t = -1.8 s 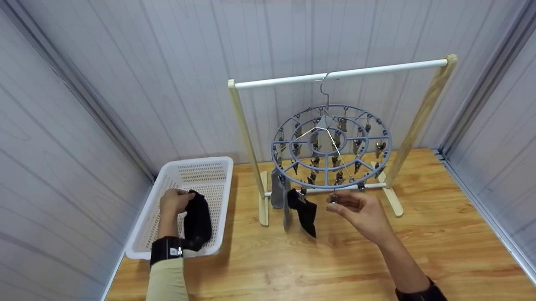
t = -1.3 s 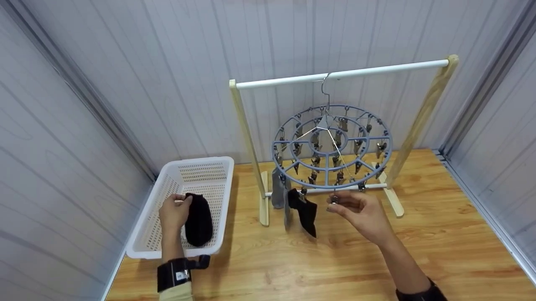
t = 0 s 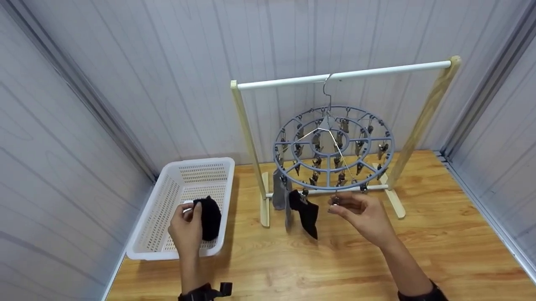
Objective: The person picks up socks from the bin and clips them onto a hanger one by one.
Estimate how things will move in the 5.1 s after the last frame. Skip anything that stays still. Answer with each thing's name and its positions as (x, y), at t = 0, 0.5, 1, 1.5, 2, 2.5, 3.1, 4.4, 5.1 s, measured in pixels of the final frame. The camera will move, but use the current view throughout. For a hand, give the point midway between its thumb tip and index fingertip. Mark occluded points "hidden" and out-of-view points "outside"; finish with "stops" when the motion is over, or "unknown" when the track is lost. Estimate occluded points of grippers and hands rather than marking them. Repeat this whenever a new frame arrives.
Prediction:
black sock: (209, 217) (212, 209) (235, 200) (269, 220) (287, 227) (298, 225) (309, 223) (316, 224) (320, 229)
left hand: (195, 203) (198, 196) (227, 195) (253, 197) (278, 203) (290, 205) (303, 203) (313, 205) (317, 208)

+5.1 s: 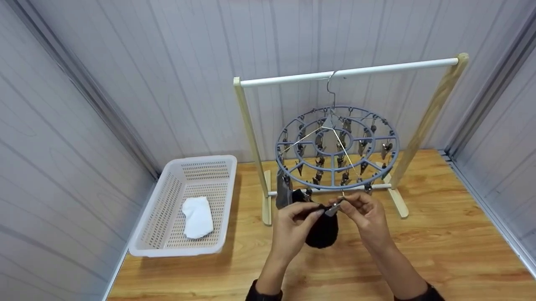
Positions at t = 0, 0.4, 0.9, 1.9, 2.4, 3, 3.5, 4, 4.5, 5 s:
black sock: (322, 228) (322, 229) (323, 229) (311, 228) (301, 224) (294, 223) (293, 221) (292, 222) (294, 222) (304, 217)
left hand: (320, 206) (320, 207) (319, 208) (308, 206) (296, 204) (287, 203) (284, 203) (282, 202) (284, 203) (287, 206)
right hand: (337, 201) (333, 203) (331, 201) (340, 195) (347, 194) (347, 192) (343, 193) (337, 197) stops

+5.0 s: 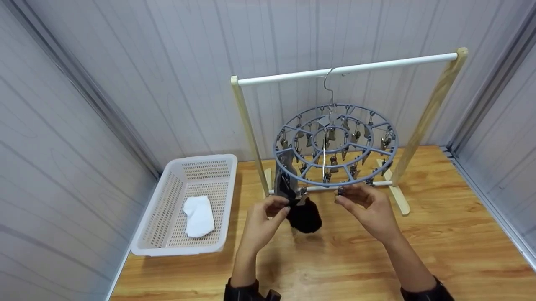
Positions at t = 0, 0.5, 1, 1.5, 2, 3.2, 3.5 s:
black sock: (304, 216) (320, 214) stops
left hand: (287, 204) (286, 204) (280, 202) (277, 202) (276, 202) (257, 203) unknown

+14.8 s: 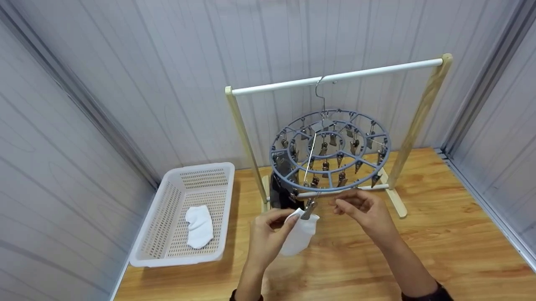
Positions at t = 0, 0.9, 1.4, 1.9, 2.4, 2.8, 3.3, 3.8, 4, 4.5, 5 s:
white sock: (299, 232) (286, 232) (283, 231) (282, 231) (288, 232) (296, 229) (307, 226) (313, 219) stops
left hand: (296, 212) (284, 211) (280, 210) (280, 210) (282, 210) (286, 215) (293, 219) (286, 216) (277, 213) (248, 210) unknown

